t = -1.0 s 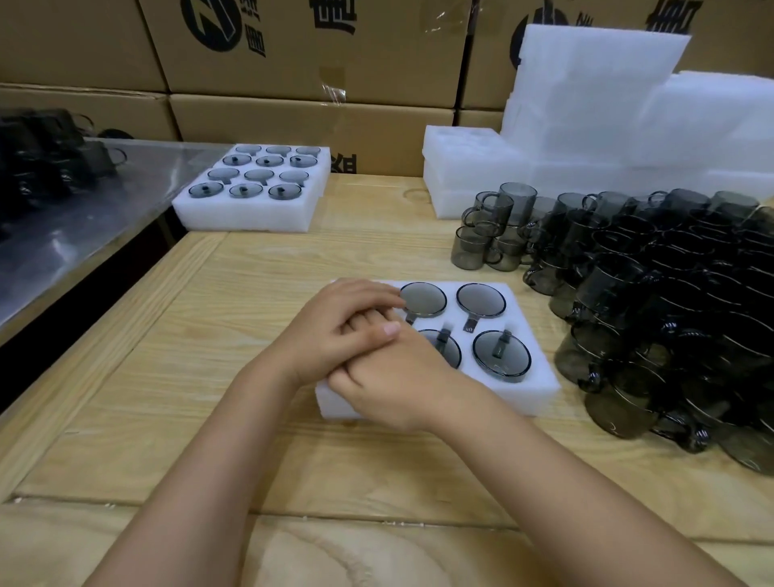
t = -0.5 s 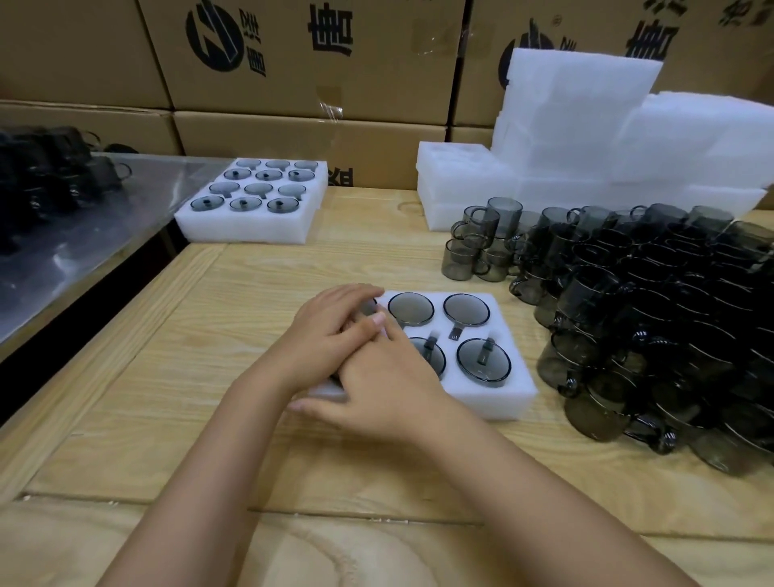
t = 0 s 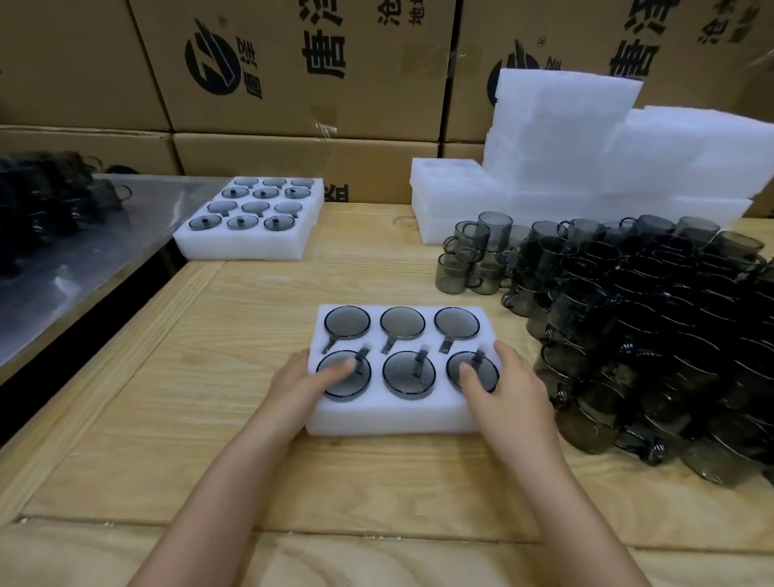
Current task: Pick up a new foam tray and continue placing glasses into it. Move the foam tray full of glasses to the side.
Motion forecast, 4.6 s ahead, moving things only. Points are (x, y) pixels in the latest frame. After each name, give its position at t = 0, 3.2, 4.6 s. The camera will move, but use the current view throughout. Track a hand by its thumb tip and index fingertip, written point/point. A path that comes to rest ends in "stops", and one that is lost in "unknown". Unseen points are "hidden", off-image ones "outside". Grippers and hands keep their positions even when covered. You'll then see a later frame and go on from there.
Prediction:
white foam tray with glasses: (405, 367) (265, 176) (265, 176)
white foam tray: (457, 183) (350, 185) (413, 366)
left hand: (357, 361)/(357, 350) (399, 227)/(377, 210) (317, 294)/(334, 298)
right hand: (464, 360)/(492, 333) (376, 307)/(367, 291) (486, 394)/(475, 392)

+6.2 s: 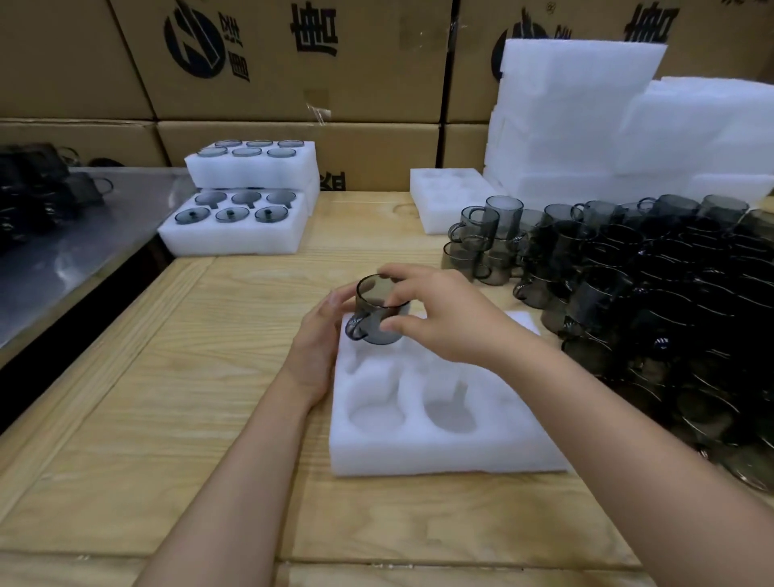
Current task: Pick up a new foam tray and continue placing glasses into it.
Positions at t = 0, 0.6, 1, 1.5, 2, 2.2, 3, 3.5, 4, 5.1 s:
smoky glass mug: (380, 310) (372, 335) (362, 347) (371, 341) stops
smoky glass mug: (589, 355) (589, 355) (589, 355) (589, 355) (584, 363) (582, 364) (422, 319) (428, 327) hidden (428, 335)
smoky glass mug: (641, 405) (641, 405) (641, 405) (641, 405) (641, 405) (641, 405) (641, 405) (641, 405) (641, 405) (628, 396)
left hand: (355, 289)/(373, 283) (361, 312)/(376, 299) (360, 317)/(374, 291) (371, 314)/(374, 294) (361, 342)/(377, 301) (349, 341)/(365, 311) (349, 341)/(367, 313) (366, 274)/(378, 283) (444, 306)/(423, 288) (458, 329)/(451, 300)
right hand: (384, 317)/(384, 314) (373, 348)/(372, 343) (331, 321)/(344, 281) (422, 297)/(430, 281) (570, 373)/(583, 360) (568, 356)/(569, 360) (429, 303)/(432, 314) (413, 302)/(412, 306) (429, 319)/(427, 283) (624, 403)/(628, 406)

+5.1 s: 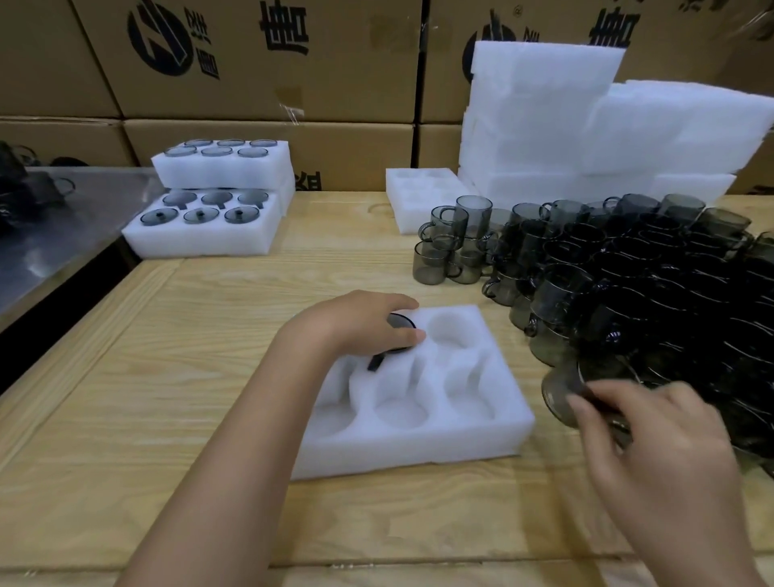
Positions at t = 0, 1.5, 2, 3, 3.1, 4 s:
smoky glass mug: (580, 390) (454, 320) (450, 330) stops
smoky glass mug: hidden hidden hidden (615, 335) (612, 333) (430, 312)
left hand: (424, 328)/(419, 299) (426, 309)/(440, 313) (455, 325)/(444, 284) (297, 282)/(305, 266) (302, 309)/(311, 292) (324, 297)/(325, 260)
right hand: (575, 396)/(582, 399) (445, 326)/(455, 278) (449, 308)/(456, 276) (603, 329)/(649, 326) (602, 326)/(640, 320) (450, 325)/(445, 323)

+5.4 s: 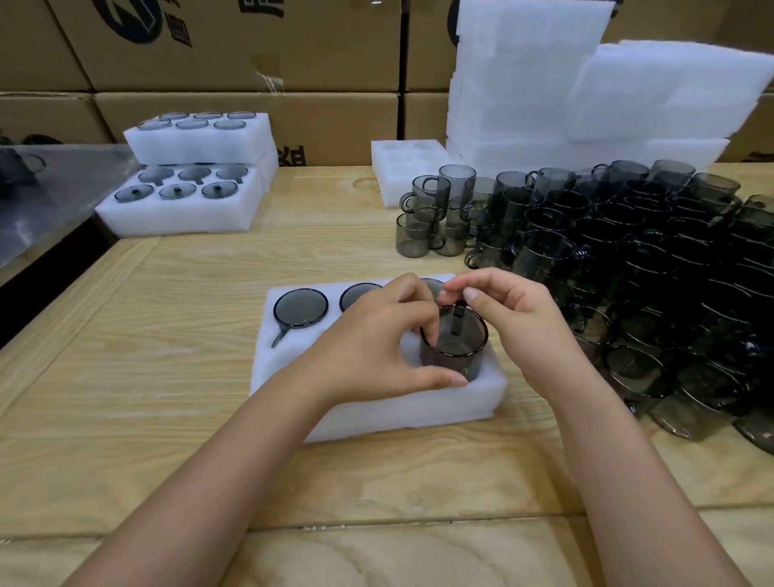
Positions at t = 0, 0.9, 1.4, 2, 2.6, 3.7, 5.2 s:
smoky glass mug: (453, 343) hidden hidden (442, 355) stops
smoky glass mug: (539, 258) (539, 258) (539, 258) (539, 258) (525, 258) (364, 302) (373, 358)
left hand: (462, 380)/(433, 349) (531, 311)/(517, 279) (517, 335)/(505, 301) (264, 269)/(268, 250) (295, 304)/(302, 265) (312, 263)/(338, 255) (387, 265)/(420, 240)
right hand: (463, 292)/(443, 289) (416, 339)/(414, 260) (415, 349)/(411, 280) (440, 276)/(443, 262) (521, 252)/(527, 247) (386, 314)/(391, 314) (354, 298)/(342, 285)

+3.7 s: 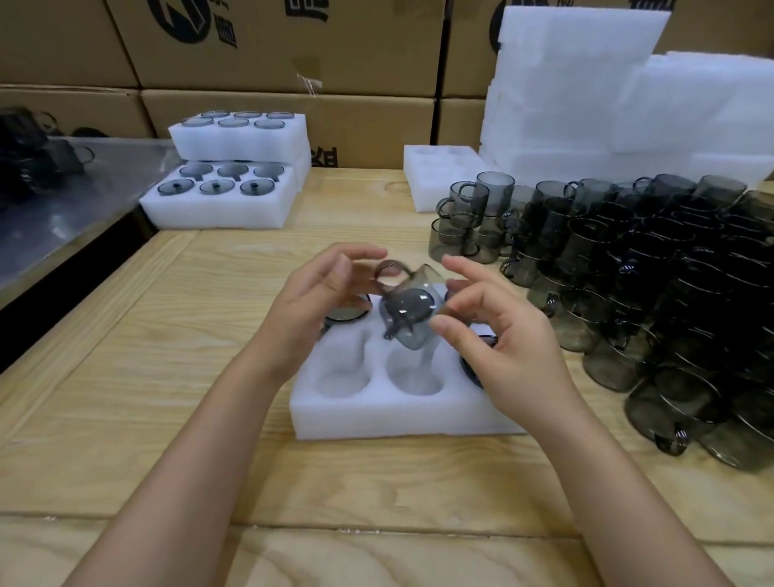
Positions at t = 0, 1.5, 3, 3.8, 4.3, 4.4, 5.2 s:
smoky glass mug: (414, 305) (416, 362) stops
smoky glass mug: hidden hidden hidden (598, 244) (333, 264) (335, 262) (330, 344)
left hand: (359, 264)/(384, 257) (442, 269)/(473, 246) (334, 311)/(344, 277) (334, 309)/(346, 278) (323, 283)/(336, 264) (302, 271)/(311, 245) (320, 369)/(336, 314)
right hand: (432, 319)/(439, 319) (399, 301)/(384, 287) (633, 310)/(706, 287) (609, 255)/(610, 248) (357, 270)/(362, 270) (356, 266)/(363, 267) (325, 371)/(323, 313)

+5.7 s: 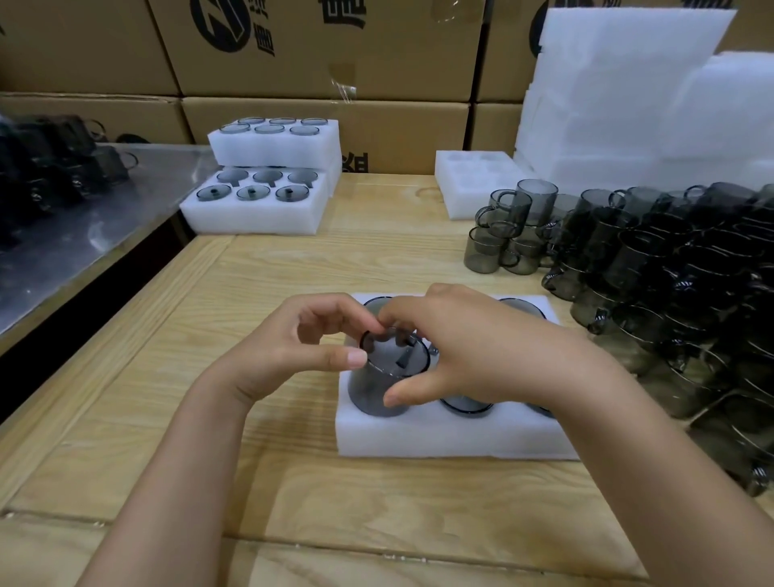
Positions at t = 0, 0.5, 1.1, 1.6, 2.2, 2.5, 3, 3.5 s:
white foam tray: (457, 375) (457, 375) (457, 375) (457, 375) (457, 375) (469, 371) (429, 340) (319, 260)
left hand: (375, 363)/(386, 336) (385, 279)/(395, 255) (418, 346)/(453, 325) (378, 327)/(384, 286) (439, 337)/(419, 285) (475, 398)/(429, 294) (387, 288)/(354, 234) (249, 259)/(242, 252)
right hand: (377, 398)/(374, 342) (355, 333)/(359, 320) (350, 382)/(328, 311) (353, 346)/(347, 292) (558, 292)/(543, 266) (533, 321)/(537, 285) (514, 296)/(526, 281) (389, 281)/(406, 233)

